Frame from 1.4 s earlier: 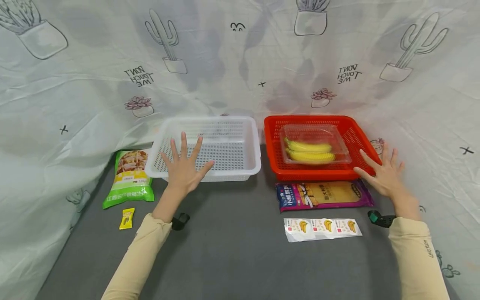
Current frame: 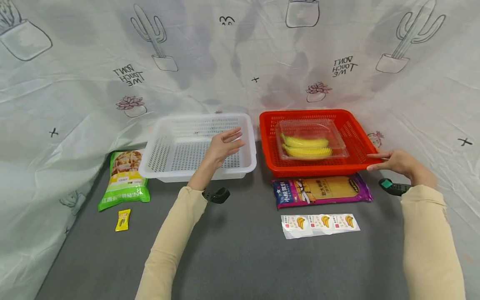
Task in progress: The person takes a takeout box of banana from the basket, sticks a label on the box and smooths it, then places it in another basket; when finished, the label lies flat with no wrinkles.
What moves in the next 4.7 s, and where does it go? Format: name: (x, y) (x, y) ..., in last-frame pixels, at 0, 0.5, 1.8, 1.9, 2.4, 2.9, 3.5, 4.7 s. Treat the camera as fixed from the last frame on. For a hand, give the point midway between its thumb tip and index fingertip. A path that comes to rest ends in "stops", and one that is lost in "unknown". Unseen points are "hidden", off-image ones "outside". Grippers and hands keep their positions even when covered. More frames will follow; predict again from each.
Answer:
left hand: (240, 135) (261, 129) (286, 134) (286, 134) (286, 133) (294, 140) (311, 147) (305, 144)

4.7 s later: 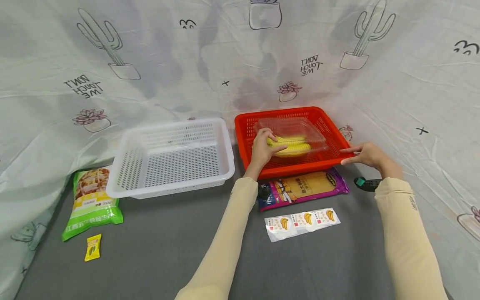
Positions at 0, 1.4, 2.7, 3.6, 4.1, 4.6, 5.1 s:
clear plastic box of bananas: (290, 138) (292, 134) (277, 139) (257, 155) (249, 171) (239, 190) (224, 216)
left hand: (280, 144) (275, 142) (252, 148) (225, 168) (211, 188) (198, 215) (184, 247)

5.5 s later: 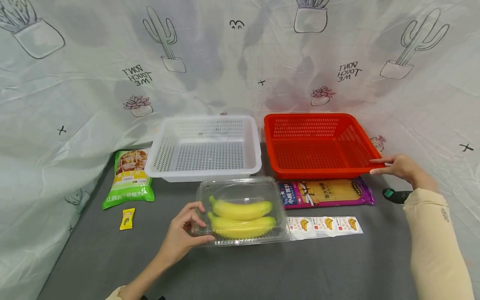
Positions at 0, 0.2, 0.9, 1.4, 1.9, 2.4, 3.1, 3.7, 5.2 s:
clear plastic box of bananas: (241, 212) (237, 214) (214, 216) (207, 213) (199, 211) stops
left hand: (205, 235) (200, 237) (175, 241) (170, 239) (164, 236) (164, 234) (202, 213) (262, 220) (294, 228)
right hand: (371, 167) (372, 167) (372, 167) (372, 166) (372, 166) (371, 166) (372, 163) (362, 186) (313, 222)

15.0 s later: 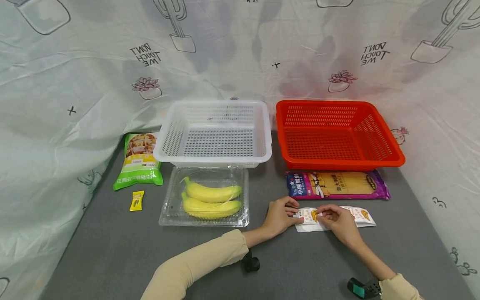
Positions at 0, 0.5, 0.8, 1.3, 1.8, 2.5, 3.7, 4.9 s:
banana label sticker: (310, 216) (309, 216) (309, 216) (309, 217) (310, 217) (317, 213) (313, 205) (279, 202)
left hand: (301, 215) (299, 215) (299, 215) (299, 216) (299, 216) (299, 216) (251, 206) (167, 210)
right hand: (317, 216) (317, 217) (317, 217) (318, 219) (320, 220) (329, 214) (325, 208) (289, 201)

